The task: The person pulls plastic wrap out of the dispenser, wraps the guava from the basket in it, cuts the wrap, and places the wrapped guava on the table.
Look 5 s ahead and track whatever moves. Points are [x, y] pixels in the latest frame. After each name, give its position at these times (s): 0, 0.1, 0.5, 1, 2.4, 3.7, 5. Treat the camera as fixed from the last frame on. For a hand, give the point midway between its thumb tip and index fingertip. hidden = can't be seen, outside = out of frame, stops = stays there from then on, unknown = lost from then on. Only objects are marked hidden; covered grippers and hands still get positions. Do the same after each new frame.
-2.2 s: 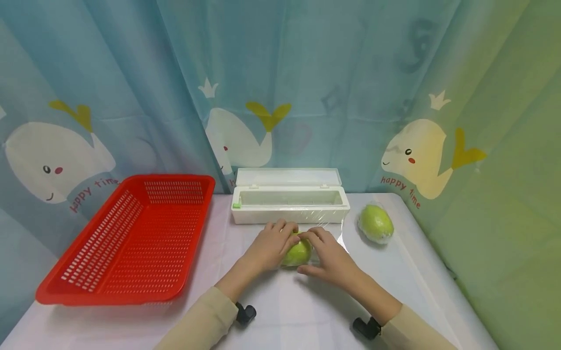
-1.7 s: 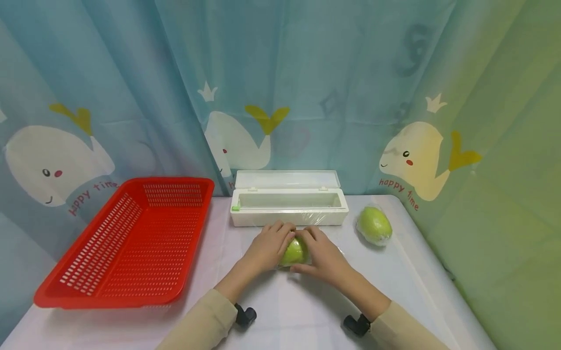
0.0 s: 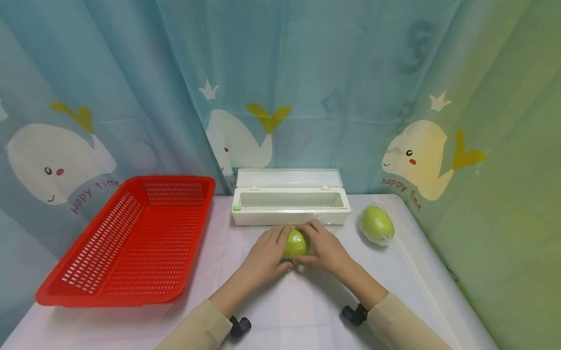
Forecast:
green guava: [294, 243] [294, 242] [293, 238] [291, 234] [291, 228] stops
left hand: [290, 246] [290, 246] [288, 243] [287, 236] [287, 229] stops
right hand: [294, 245] [295, 245] [298, 236] [293, 239] [296, 230] [297, 230] [299, 221]

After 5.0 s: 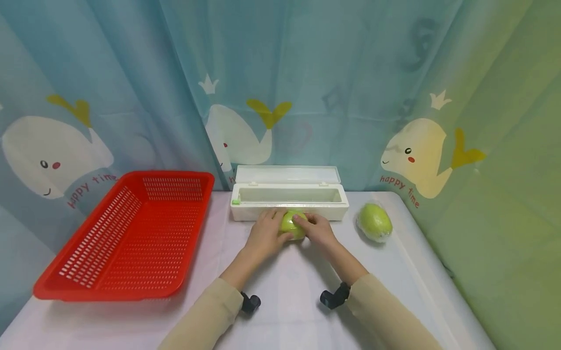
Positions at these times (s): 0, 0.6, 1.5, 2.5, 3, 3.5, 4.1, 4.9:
left hand: [290, 223] [264, 225] [270, 215] [267, 219] [289, 220] [287, 222] [285, 222] [282, 220]

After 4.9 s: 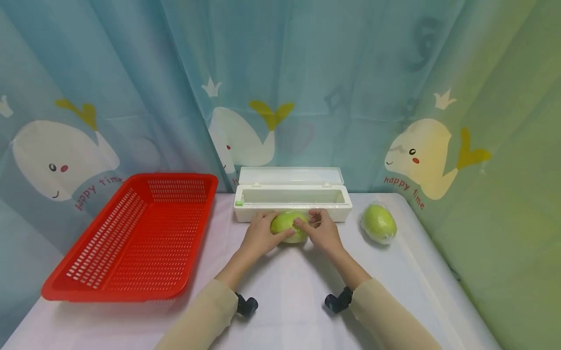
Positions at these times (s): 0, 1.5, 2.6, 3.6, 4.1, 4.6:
green guava: [290, 227] [278, 247] [287, 221] stops
left hand: [285, 221] [280, 250] [284, 225] stops
right hand: [301, 217] [299, 257] [295, 227] stops

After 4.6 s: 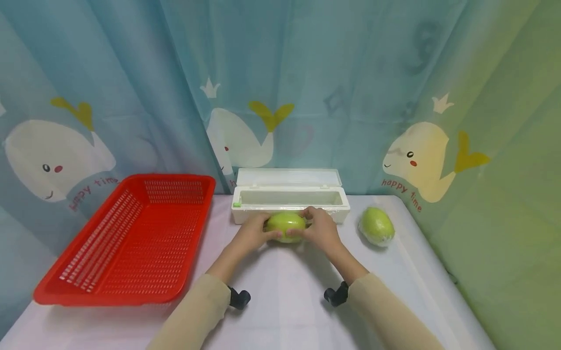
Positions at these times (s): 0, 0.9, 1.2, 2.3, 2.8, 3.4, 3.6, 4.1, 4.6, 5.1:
green guava: [286, 227] [286, 233] [289, 258] stops
clear plastic wrap sheet: [288, 223] [283, 225] [270, 236] stops
left hand: [279, 228] [251, 216] [233, 211] [238, 205] stops
right hand: [294, 226] [289, 227] [281, 215] [238, 204] [240, 204] [244, 204] [248, 205] [263, 205] [292, 204] [315, 205]

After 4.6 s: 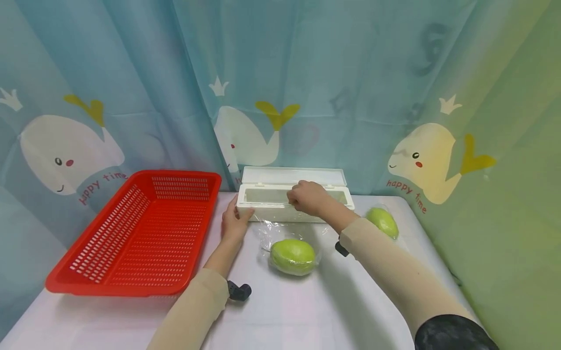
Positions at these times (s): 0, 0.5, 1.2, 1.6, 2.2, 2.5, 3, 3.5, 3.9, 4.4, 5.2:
green guava: [293, 257] [293, 257] [293, 257] [293, 257] [293, 257] [293, 257] [293, 257] [296, 250] [293, 247] [297, 245] [293, 241]
clear plastic wrap sheet: [293, 240] [293, 240] [293, 240] [293, 240] [293, 240] [293, 237] [310, 239] [313, 237] [300, 242] [304, 239] [309, 234]
left hand: [244, 201] [244, 202] [243, 202] [244, 201] [238, 208] [259, 213] [306, 243] [300, 247] [290, 230] [307, 238] [294, 231]
right hand: [297, 203] [320, 205] [345, 206] [351, 208] [319, 209] [317, 210] [321, 216] [316, 223] [310, 238] [309, 241] [298, 253]

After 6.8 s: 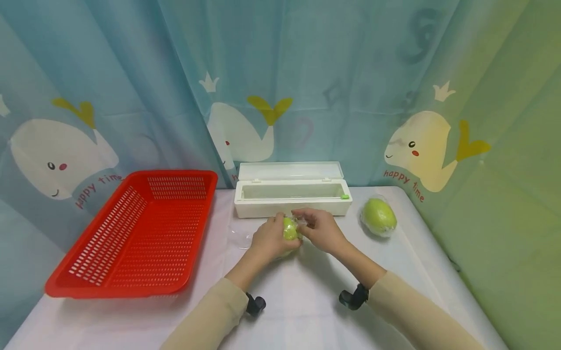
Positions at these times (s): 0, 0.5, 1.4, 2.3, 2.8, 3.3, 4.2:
green guava: [285, 233] [279, 235] [287, 234] [293, 244] [290, 248] [293, 247] [293, 244]
clear plastic wrap sheet: [292, 230] [282, 234] [289, 234] [295, 244] [286, 249] [291, 249] [292, 245]
left hand: [292, 232] [288, 230] [291, 235] [294, 235] [267, 228] [283, 236] [287, 250]
right hand: [295, 221] [288, 237] [294, 233] [297, 232] [290, 247] stops

